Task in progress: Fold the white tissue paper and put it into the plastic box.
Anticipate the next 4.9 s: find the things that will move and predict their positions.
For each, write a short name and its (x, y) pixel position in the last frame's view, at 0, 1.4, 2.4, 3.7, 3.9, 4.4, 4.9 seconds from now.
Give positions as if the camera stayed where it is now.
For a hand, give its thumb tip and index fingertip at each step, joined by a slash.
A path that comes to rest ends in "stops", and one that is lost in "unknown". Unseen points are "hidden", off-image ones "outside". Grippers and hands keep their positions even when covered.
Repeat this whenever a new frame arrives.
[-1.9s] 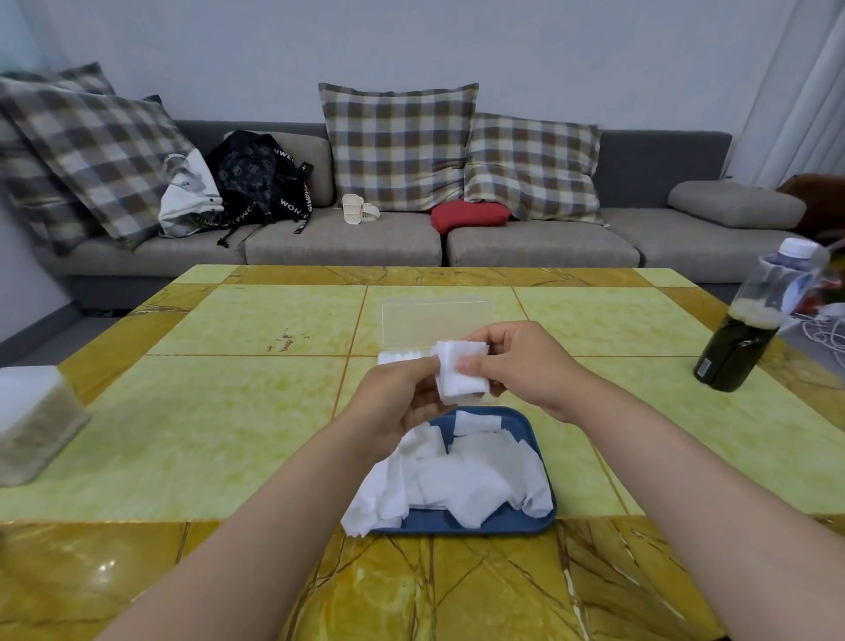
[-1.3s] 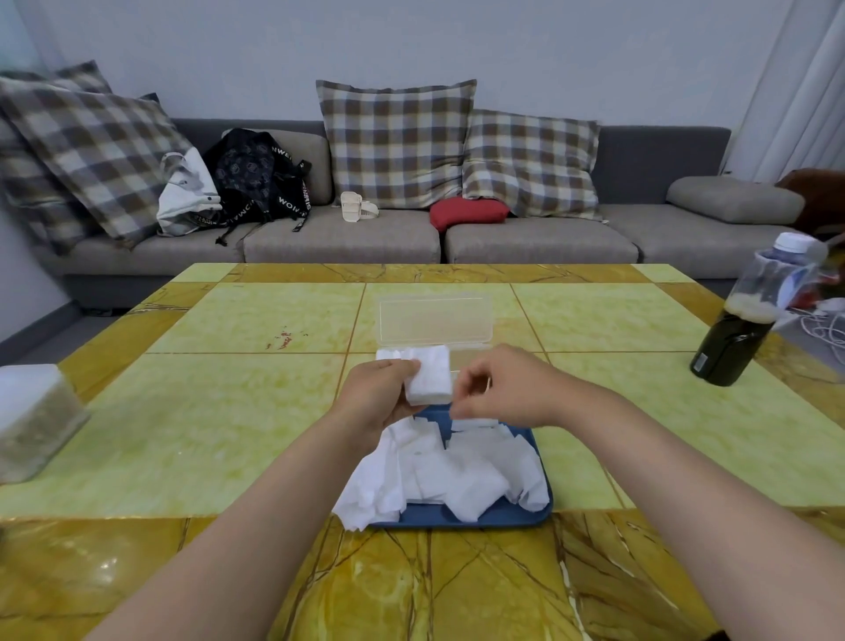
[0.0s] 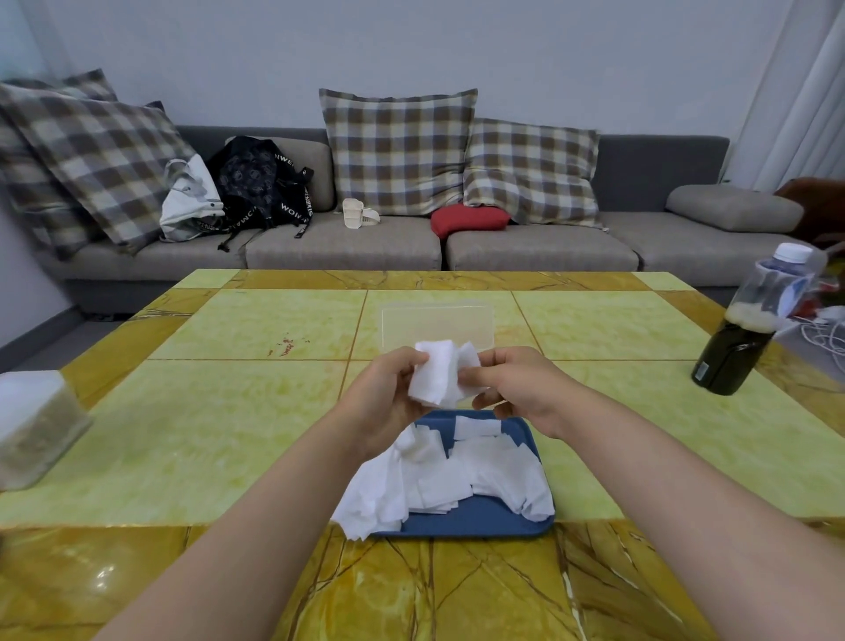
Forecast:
stack of white tissues: (440, 373) (448, 356) (473, 345) (449, 381) hidden hidden hidden
stack of white tissues: hidden hidden hidden hidden (518, 479) (501, 441) (461, 414)
left hand: (423, 361)/(440, 364) (423, 361)/(434, 365) (438, 362)/(443, 347) (455, 383)/(459, 349) (477, 421)/(480, 410) (497, 433)/(483, 432) (453, 413)/(444, 395)
right hand: (456, 378)/(457, 373) (465, 343)/(463, 337) (479, 343)/(488, 352) (492, 377)/(476, 376) (513, 430)/(497, 425) (500, 415)/(490, 413) (472, 426)/(472, 413)

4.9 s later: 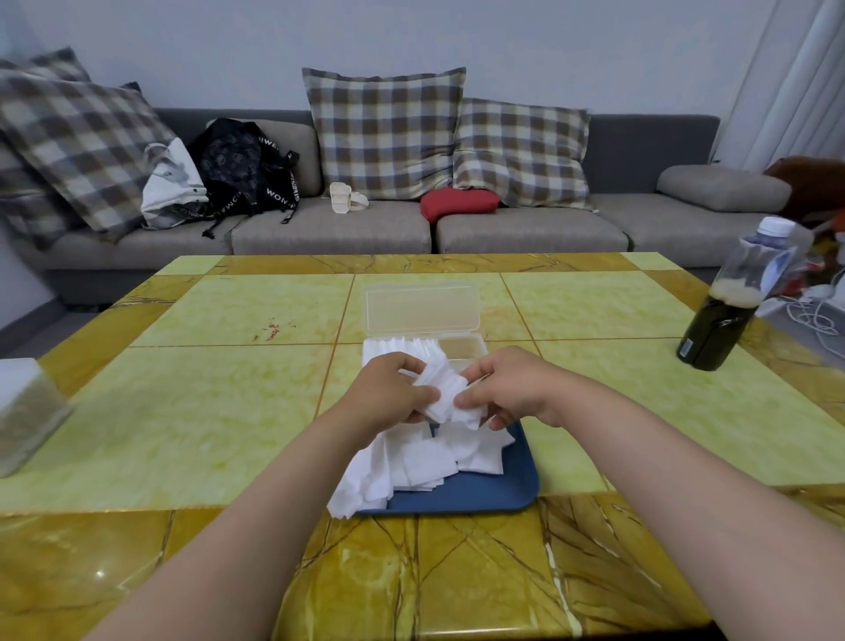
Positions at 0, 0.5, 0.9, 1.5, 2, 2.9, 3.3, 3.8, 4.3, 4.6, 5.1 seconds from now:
stack of white tissues: (446, 394) (467, 385) (458, 370) (456, 376) (450, 379) (397, 356) (438, 353) (439, 348) (432, 344) (443, 363) (448, 361)
left hand: (438, 393)/(429, 375) (451, 371)/(451, 356) (441, 367)/(452, 365) (454, 382)/(452, 363) (446, 384)/(442, 358) (381, 355)/(386, 356) (418, 348)/(421, 346) (416, 342)/(432, 347) (406, 337)/(413, 343) (423, 348)/(427, 354) (441, 337)/(451, 351)
right hand: (457, 405)/(457, 392) (478, 387)/(454, 359) (469, 353)/(462, 352) (457, 335)/(451, 345) (452, 364)/(444, 358) (437, 393)/(457, 392) (448, 366)/(438, 356) (438, 352)/(440, 341) (448, 338)/(455, 328) (459, 350)/(439, 335) (444, 350)/(442, 320)

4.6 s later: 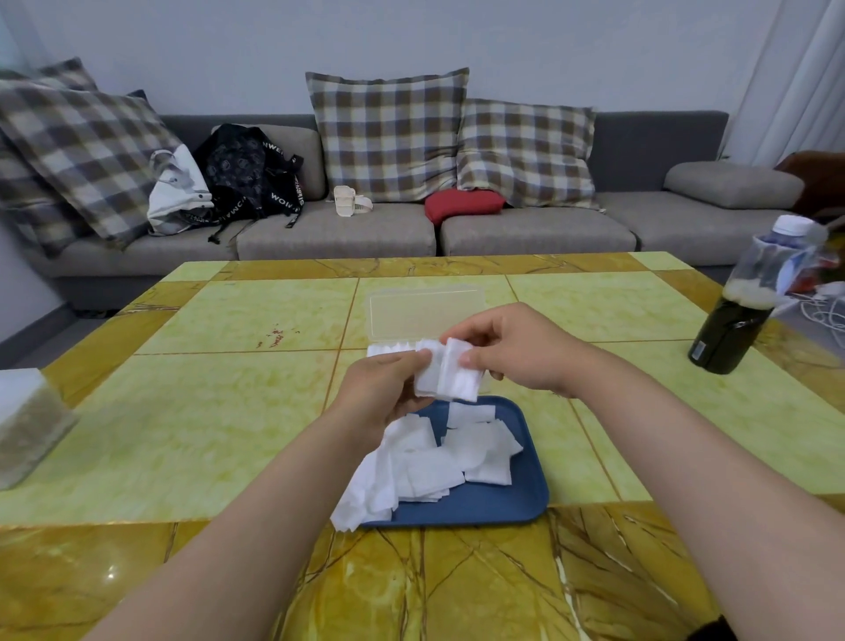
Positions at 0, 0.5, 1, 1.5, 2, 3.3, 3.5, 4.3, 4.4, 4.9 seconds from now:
stack of white tissues: (448, 370) (453, 368) (423, 372) (421, 375) (448, 378) (452, 367) (452, 360) (450, 356) (450, 356) (444, 343)
white tissue: (469, 445) (469, 445) (469, 443) (468, 402) (461, 389) hidden hidden hidden hidden hidden
left hand: (427, 355)/(431, 361) (445, 343)/(456, 358) (415, 365)/(413, 372) (410, 366)/(411, 370) (442, 366)/(440, 371) (438, 364)/(445, 359) (444, 348)/(450, 349) (431, 350)/(443, 352) (426, 344)/(441, 350) (442, 347)/(442, 342)
right hand: (464, 357)/(443, 341) (449, 357)/(446, 326) (485, 471)/(446, 433) (464, 378)/(458, 388) (451, 349)/(446, 355) (457, 359)/(456, 343) (455, 350)/(458, 332) (448, 347)/(455, 344) (447, 347)/(456, 345) (445, 342)/(446, 342)

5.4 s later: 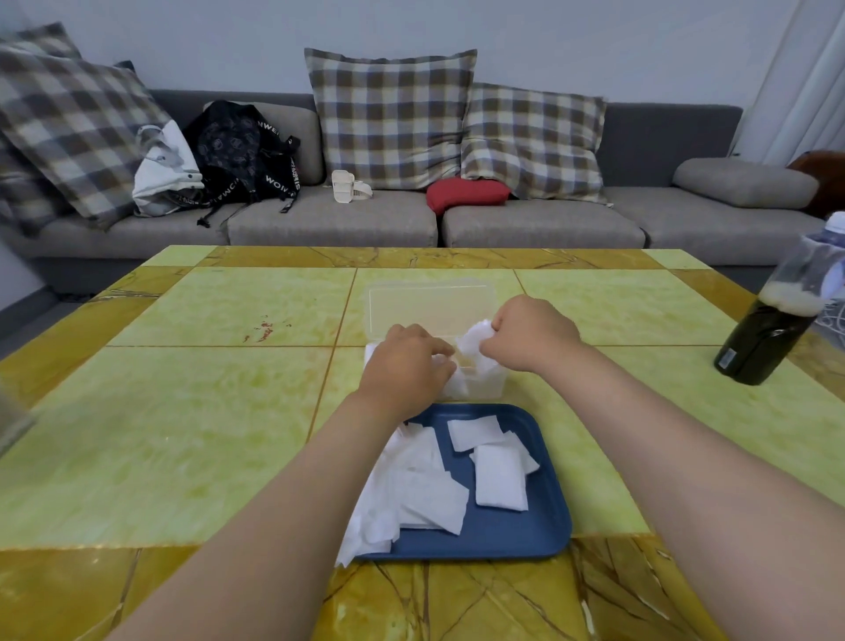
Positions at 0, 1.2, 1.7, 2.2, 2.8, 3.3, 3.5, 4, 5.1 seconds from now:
stack of white tissues: (478, 344) (457, 363) hidden hidden hidden hidden hidden hidden hidden
folded white tissue: (475, 432) (475, 432) (470, 434) (461, 402) (443, 394) (457, 400) (475, 403) (448, 393) (469, 376)
folded white tissue: (500, 477) (500, 477) (500, 477) (500, 477) (502, 474) (486, 400) (482, 403) hidden hidden
folded white tissue: (523, 455) (523, 455) (523, 455) (523, 455) (523, 455) (523, 455) (523, 455) (513, 462) (475, 378)
left hand: (447, 355)/(450, 347) (457, 374)/(447, 325) (446, 423)/(457, 409) (463, 394)/(454, 377) (439, 388)/(439, 389) (464, 384)/(460, 394) (457, 389)/(471, 399) (445, 385)/(442, 385) (450, 372)/(462, 375)
right hand: (501, 346)/(509, 345) (477, 330)/(469, 337) (465, 445)/(468, 421) (464, 374)/(464, 393) (493, 483)/(485, 433) (490, 403)/(473, 368) (481, 409)/(471, 356) (500, 430)/(486, 422) (460, 382)/(469, 370)

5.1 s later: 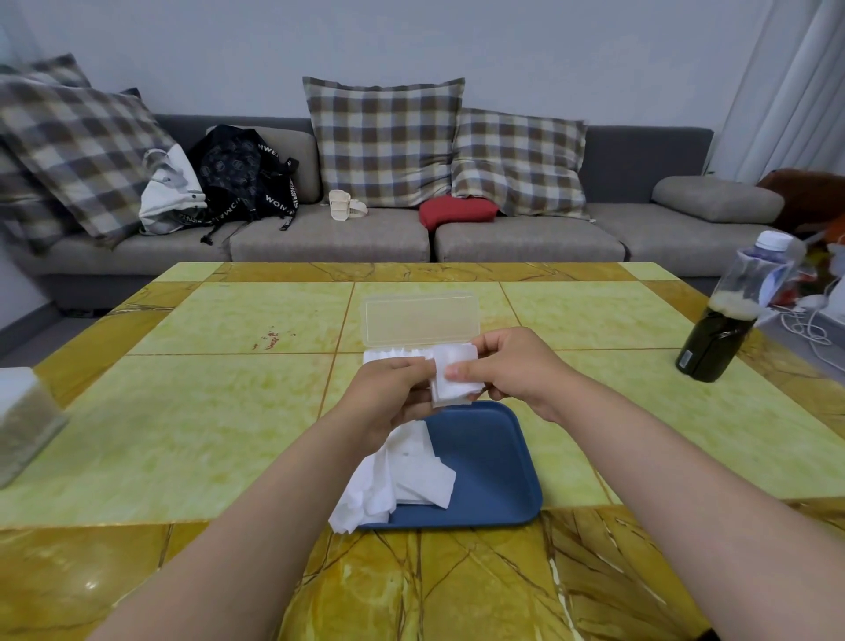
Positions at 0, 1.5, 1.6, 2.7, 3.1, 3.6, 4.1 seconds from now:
folded white tissue: (454, 373) (465, 353) (460, 356) (429, 375) hidden hidden hidden
pile of white tissues: (393, 477) (393, 477) (393, 477) (393, 477) (393, 477) (384, 482) (444, 460)
left hand: (437, 369)/(448, 372) (443, 352)/(445, 351) (438, 357)/(442, 349) (443, 387)/(434, 339) (409, 373)/(415, 343) (388, 498)/(418, 420) (449, 470)/(461, 393)
right hand: (446, 377)/(454, 367) (480, 352)/(491, 349) (482, 354)/(487, 349) (435, 371)/(437, 379) (434, 373)/(420, 353) (400, 482)/(382, 437) (477, 435)/(456, 408)

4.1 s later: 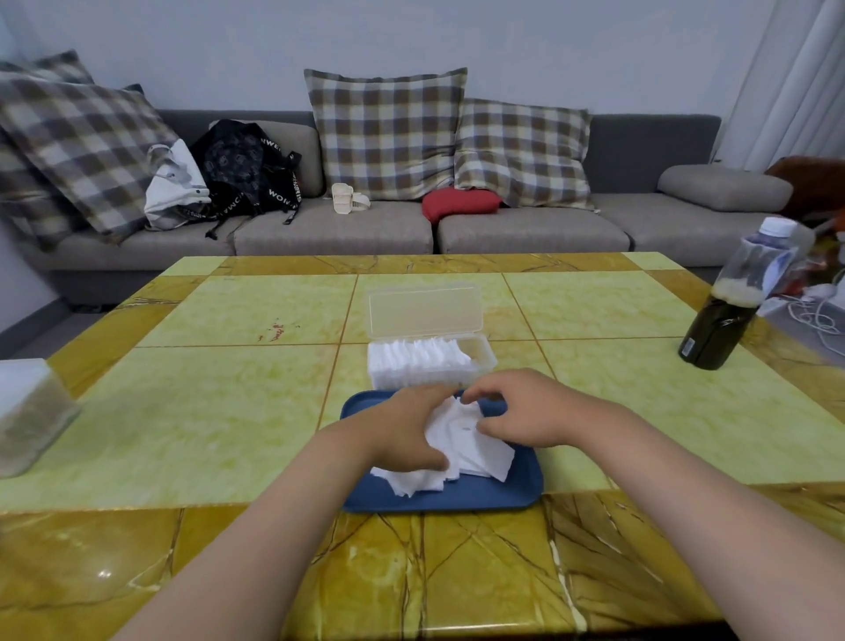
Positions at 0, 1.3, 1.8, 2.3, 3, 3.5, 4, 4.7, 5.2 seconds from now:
pile of white tissues: (446, 447) (422, 451) stops
folded white tissue: hidden (419, 380) (418, 375) (448, 381) (450, 376) (428, 368) (449, 373) (422, 374) (435, 372)
folded white tissue: hidden (471, 451) (477, 384) (464, 376) (460, 373) (456, 343) (454, 370) hidden hidden
folded white tissue: hidden hidden (478, 454) (478, 454) (478, 454) (478, 454) (478, 454) (486, 458) (452, 359)
left hand: (452, 456)/(463, 381) (408, 376)/(408, 373) (413, 376)/(409, 371) (440, 374)/(449, 381) (445, 373)/(450, 378) (418, 361)/(427, 367) (439, 351)/(451, 363) (415, 381)/(417, 378) (431, 372)/(440, 375)
right hand: (479, 422)/(459, 396) (469, 462)/(453, 423) (477, 383)/(472, 377) (462, 376)/(465, 370) (456, 373)/(465, 376) (459, 346)/(472, 347) (455, 372)/(467, 374) (487, 455)/(493, 416) (463, 371)/(463, 363)

